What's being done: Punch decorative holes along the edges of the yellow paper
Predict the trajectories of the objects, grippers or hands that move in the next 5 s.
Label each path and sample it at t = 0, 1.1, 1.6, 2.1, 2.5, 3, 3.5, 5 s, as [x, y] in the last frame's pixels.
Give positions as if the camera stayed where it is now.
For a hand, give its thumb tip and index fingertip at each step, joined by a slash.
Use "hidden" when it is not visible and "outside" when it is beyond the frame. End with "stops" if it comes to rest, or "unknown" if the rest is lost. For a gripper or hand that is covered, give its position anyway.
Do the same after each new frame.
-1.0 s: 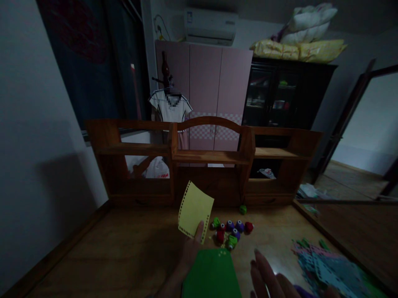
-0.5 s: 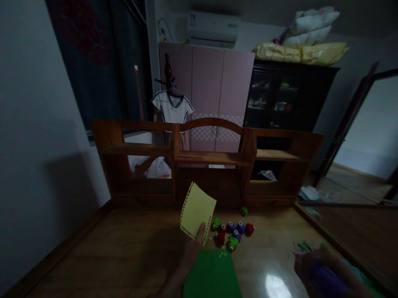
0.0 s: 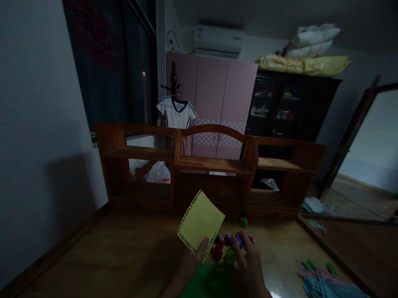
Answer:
yellow paper sheet: [201, 224] [216, 232] [216, 233] [215, 237] [215, 238] [215, 238] [215, 238] [220, 230]
left hand: [209, 241]/[208, 235] [202, 235]/[206, 234] [196, 232]/[199, 233] [190, 230]/[192, 230] [191, 230]/[192, 230] [192, 230]/[193, 231] [191, 230]/[193, 230] [204, 239]/[205, 238]

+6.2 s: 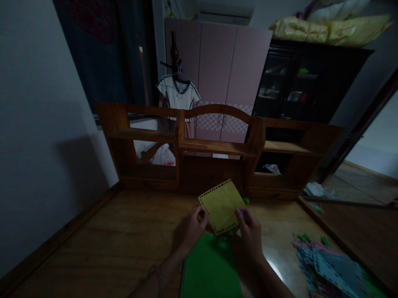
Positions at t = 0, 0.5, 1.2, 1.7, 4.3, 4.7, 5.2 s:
yellow paper sheet: [222, 206] [223, 206] [223, 207] [223, 206] [226, 193] [214, 206] [178, 187]
purple craft punch: [241, 213] [241, 213] [241, 213] [241, 212] [240, 207] [230, 214] [253, 208]
left hand: [207, 214]/[208, 213] [206, 214]/[207, 213] [207, 213]/[208, 214] [207, 211]/[209, 214] [207, 213]/[208, 204] [212, 215]/[214, 213] [180, 201]/[189, 197]
right hand: [238, 217]/[237, 214] [241, 214]/[238, 215] [240, 214]/[237, 215] [239, 214]/[237, 214] [242, 210]/[236, 206] [230, 219]/[227, 213] [261, 204]/[248, 203]

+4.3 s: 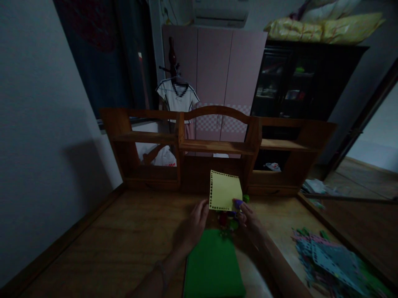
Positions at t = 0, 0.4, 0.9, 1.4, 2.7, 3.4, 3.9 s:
yellow paper sheet: [225, 191] [213, 203] [178, 186] [188, 192] [189, 186] [200, 190] hidden
purple craft punch: [238, 204] [229, 211] [250, 205] [252, 207] [235, 207] [230, 214] [226, 212]
left hand: [207, 210]/[208, 202] [212, 212]/[213, 211] [181, 199]/[189, 196] [197, 203]/[196, 202] [189, 199]/[198, 207] [196, 203]/[203, 215] unknown
right hand: [240, 207]/[235, 204] [229, 215]/[226, 210] [258, 201]/[246, 200] [257, 200]/[246, 206] [234, 207]/[234, 206] [228, 214]/[228, 217] [231, 209]/[226, 215]

